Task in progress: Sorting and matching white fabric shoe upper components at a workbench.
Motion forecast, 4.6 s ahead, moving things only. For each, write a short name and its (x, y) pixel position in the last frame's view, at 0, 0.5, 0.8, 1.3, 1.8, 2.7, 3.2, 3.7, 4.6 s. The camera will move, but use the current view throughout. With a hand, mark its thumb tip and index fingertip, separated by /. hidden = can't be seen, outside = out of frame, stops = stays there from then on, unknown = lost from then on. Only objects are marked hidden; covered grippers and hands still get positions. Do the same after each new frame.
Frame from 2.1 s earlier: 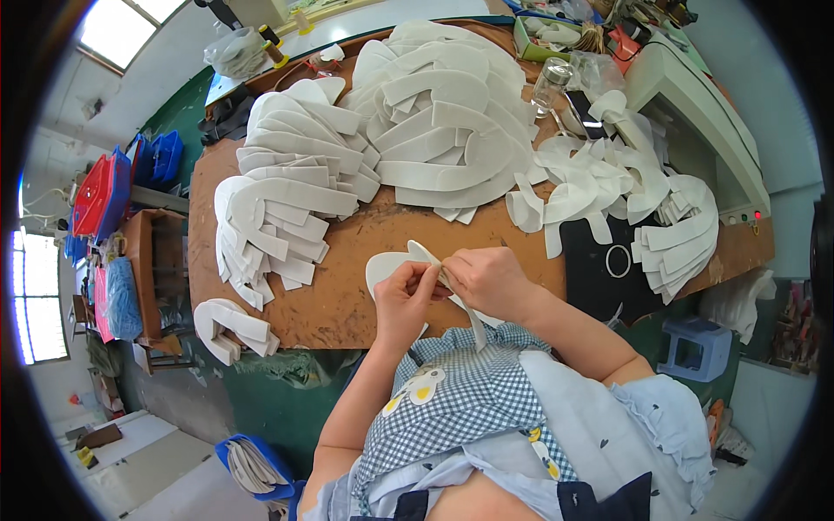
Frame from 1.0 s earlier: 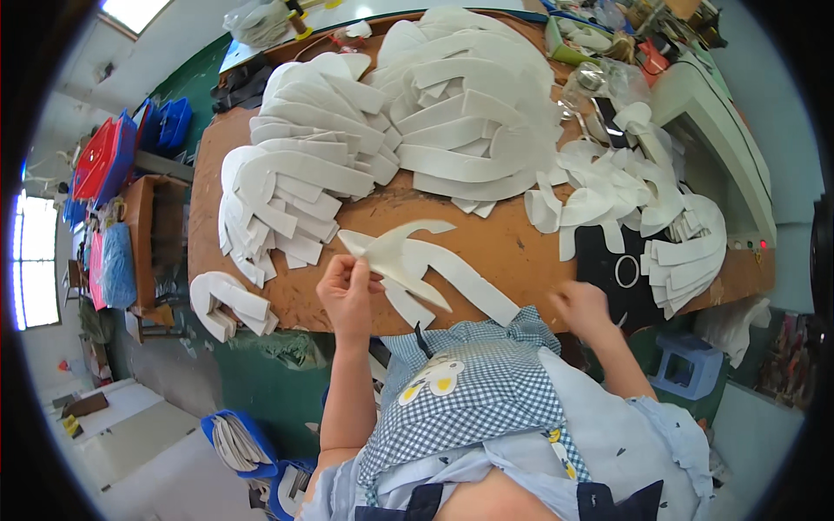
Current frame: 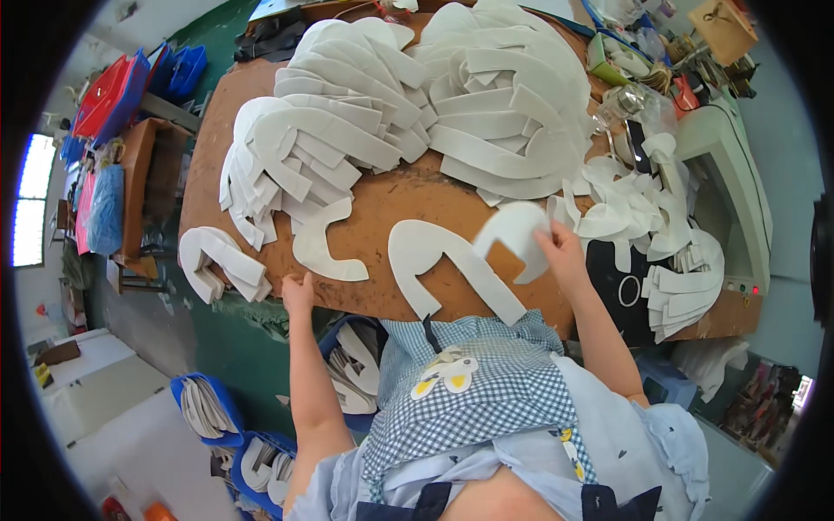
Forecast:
white U-shaped shoe upper: (424, 245) (454, 228) (451, 225) (451, 225) (451, 225) (451, 225) (458, 223) (462, 224) (454, 222)
thin white toe reinforcement piece: (517, 231) (472, 287) (471, 261) (447, 229) (445, 229) (443, 229) (449, 222) (448, 220) (442, 220)
left hand: (300, 271)/(288, 269) (439, 259)/(423, 226) (458, 264)/(457, 263) (430, 236)/(422, 244) (429, 235)/(421, 245) (432, 265)/(422, 250) (476, 270)/(471, 224) (479, 275)/(474, 226) (455, 249)/(454, 216)
right hand: (535, 236)/(531, 233) (475, 281)/(476, 278) (483, 257)/(485, 258) (452, 218)/(463, 217) (450, 216)/(461, 217) (453, 214)/(464, 214) (494, 252)/(501, 246) (496, 250)/(505, 243) (456, 262)/(467, 224)

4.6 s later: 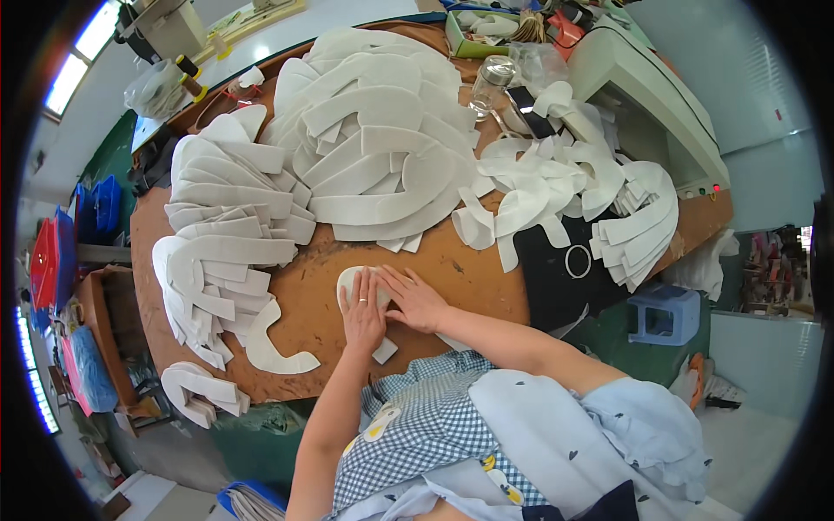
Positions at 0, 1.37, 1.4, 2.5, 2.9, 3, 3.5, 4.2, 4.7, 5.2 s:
white U-shaped shoe upper: (365, 284) (378, 289) (377, 290) (350, 289) (348, 293) (363, 300) (387, 277) (389, 278) (385, 287) (372, 302)
thin white toe reinforcement piece: (357, 283) (368, 295) (366, 296) (340, 296) (338, 299) (339, 305) (376, 282) (376, 283) (383, 285) (370, 299)
small white backing paper scrap: hidden hidden hidden (358, 298) (354, 302) (363, 306) (227, 342) hidden hidden hidden
left hand: (382, 303)/(367, 274) (415, 320)/(411, 300) (416, 319)/(410, 299) (393, 308)/(383, 296) (379, 306)/(376, 303) (351, 305)/(352, 303) (231, 351)/(235, 345) (378, 302)/(353, 289) (376, 302)/(369, 293) (382, 308)/(363, 305)
right hand: (387, 315)/(381, 276) (430, 301)/(436, 293) (429, 300)/(434, 292) (398, 298)/(396, 278) (397, 298)/(396, 280) (412, 287)/(410, 272) (435, 275)/(434, 263) (516, 240)/(517, 226) (428, 274)/(424, 258) (423, 276)/(420, 269)

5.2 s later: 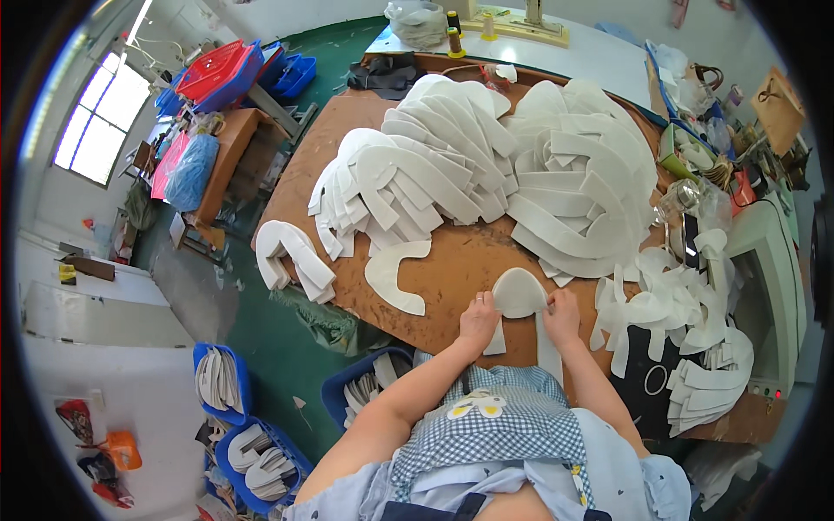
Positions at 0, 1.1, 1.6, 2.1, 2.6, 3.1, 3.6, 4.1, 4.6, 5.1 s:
white U-shaped shoe upper: (520, 294) (347, 135) (373, 153) stops
thin white toe reinforcement piece: (519, 292) (328, 132) (359, 149) stops
thin white toe reinforcement piece: hidden (603, 294) (614, 322) (585, 326) (534, 285) (506, 274) (483, 299) (482, 299) (480, 298) (472, 302)
left hand: (499, 313)/(490, 299) (321, 148)/(317, 145) (468, 300)/(473, 295) (514, 324)/(520, 300) (520, 299)/(522, 286) (482, 275)/(486, 282) (470, 311)/(467, 315) (466, 305)/(458, 311) (469, 315)/(458, 315) (458, 335)/(457, 338)
right hand: (548, 310)/(552, 303) (497, 356)/(510, 325) (614, 322)/(630, 317) (588, 320)/(591, 315) (549, 291)/(542, 285) (526, 276)/(525, 276) (497, 293)/(502, 292) stops

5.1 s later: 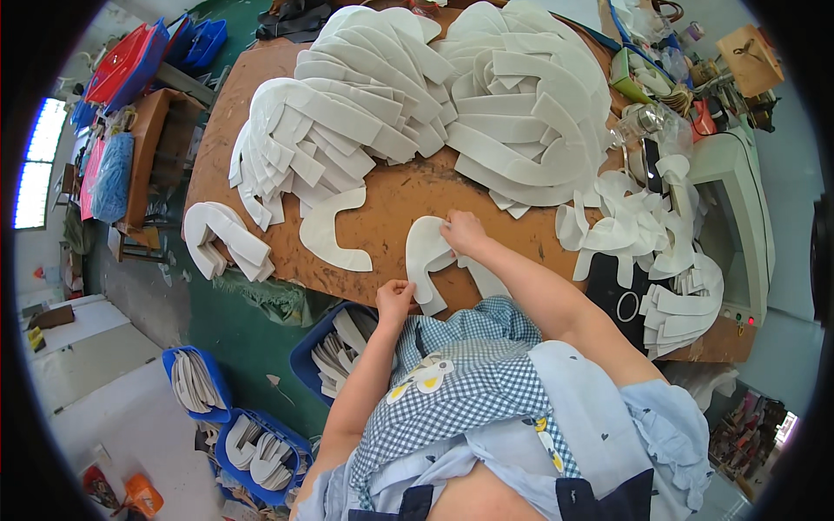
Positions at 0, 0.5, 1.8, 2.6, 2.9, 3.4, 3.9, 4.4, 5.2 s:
thin white toe reinforcement piece: (318, 229) (318, 229) (318, 229) (318, 229) (318, 229) (318, 229) (318, 229) (355, 227) (517, 233)
white U-shaped shoe upper: (434, 244) (434, 244) (452, 238) (450, 240) (448, 239) (444, 223) (298, 90) stops
thin white toe reinforcement piece: (427, 242) (432, 239) (448, 233) (447, 239) (446, 237) (436, 219) (286, 90) stops
left hand: (417, 279)/(416, 283) (419, 283)/(412, 287) (443, 260)/(435, 228) (424, 270)/(402, 250) (434, 265)/(414, 242) (416, 221)/(408, 210) (289, 180)/(259, 184) (344, 236)/(326, 237) (502, 252)/(496, 244)
right hand: (448, 226)/(454, 225) (449, 223)/(454, 222) (492, 248)/(499, 235) (475, 253)/(483, 231) (475, 249)/(480, 240) (487, 243)/(482, 242) (471, 272)/(467, 256) (459, 256)/(455, 244) (475, 269)/(469, 231)

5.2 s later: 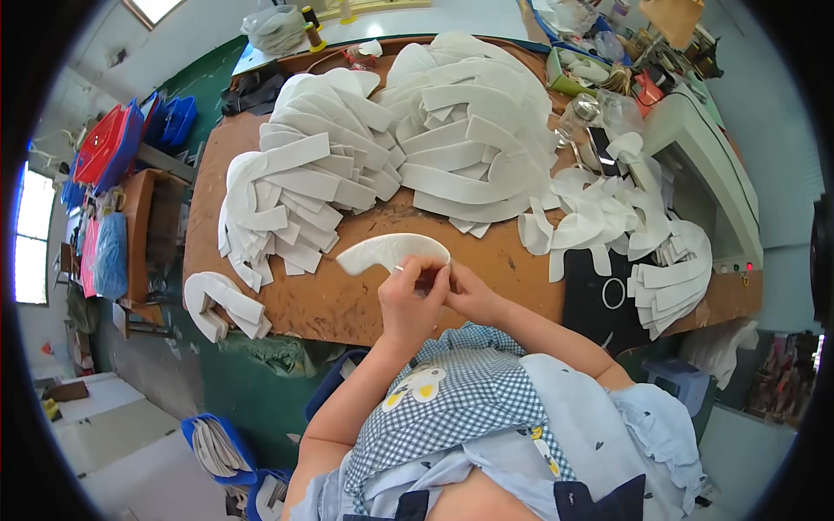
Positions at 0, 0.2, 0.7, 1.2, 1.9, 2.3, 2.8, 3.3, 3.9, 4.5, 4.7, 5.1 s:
thin white toe reinforcement piece: (414, 247) (430, 249) (436, 257) (433, 265) (435, 248) (443, 256) (440, 256) (439, 262) (441, 264) (439, 267) (431, 257) (359, 263)
white curved backing paper: hidden hidden hidden hidden hidden hidden hidden hidden hidden hidden (447, 251) (491, 233)
left hand: (444, 270)/(437, 265) (448, 271)/(446, 266) (436, 261)/(436, 261) (409, 252)/(413, 254) (375, 232)/(395, 232) (409, 248)/(415, 249) (420, 259)/(422, 257) (419, 262)/(424, 260) (413, 258)/(419, 259) (416, 263)/(422, 262) (394, 259)/(402, 259) (308, 268)/(329, 257)
right hand: (427, 292)/(415, 261) (435, 294)/(424, 266) (444, 271)/(425, 272) (457, 248)/(438, 248) (470, 223)/(472, 191) (429, 266)/(431, 248) (436, 266)/(437, 262) (440, 264)/(440, 261) (446, 257)/(444, 254) (442, 262)/(437, 260) (459, 248)/(454, 248) (515, 232)/(510, 236)

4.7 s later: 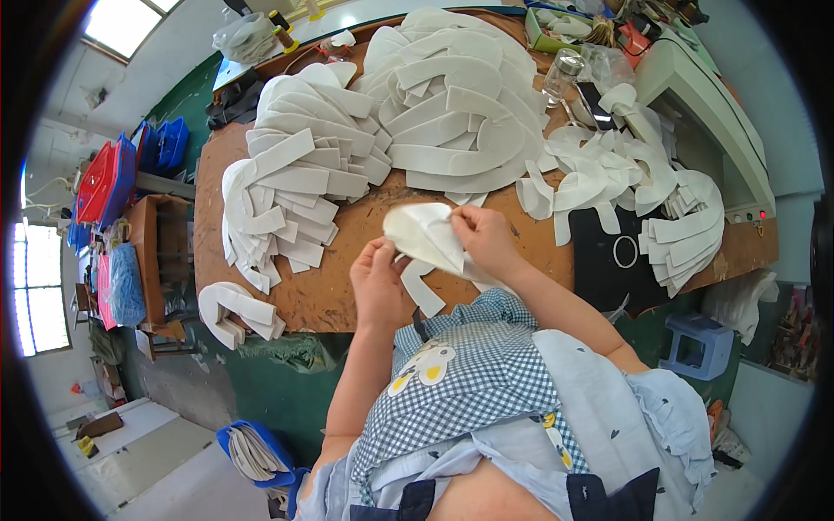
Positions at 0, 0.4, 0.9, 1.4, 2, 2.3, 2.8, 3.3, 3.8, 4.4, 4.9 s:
thin white toe reinforcement piece: (414, 234) (344, 254) (332, 259) (371, 262) (429, 264) (416, 249) (417, 249) (416, 250) (413, 252) (416, 243) (417, 241)
white U-shaped shoe upper: (420, 270) (420, 270) (420, 270) (420, 270) (420, 270) (420, 270) (420, 270) (420, 270) (420, 270) (407, 229) (437, 215)
white curved backing paper: (442, 227) (488, 203) (614, 141) (600, 155) hidden hidden hidden hidden hidden hidden hidden
left hand: (387, 242)/(395, 240) (307, 263)/(327, 249) (304, 269)/(308, 261) (352, 274)/(357, 267) (417, 282)/(418, 282) (407, 270)/(409, 278) (404, 262)/(403, 272) (407, 274)/(405, 282) (415, 291)/(409, 296) (444, 268)/(434, 236) (428, 257)/(418, 230)
right hand: (453, 222)/(449, 223) (513, 199)/(509, 204) (627, 149)/(629, 148) (613, 121)/(624, 108) (443, 253)/(446, 252) (427, 236)/(436, 236) (425, 231)/(435, 232) (424, 230)/(435, 230) (424, 231)/(434, 231) (461, 248)/(468, 240) (439, 277)/(430, 241)

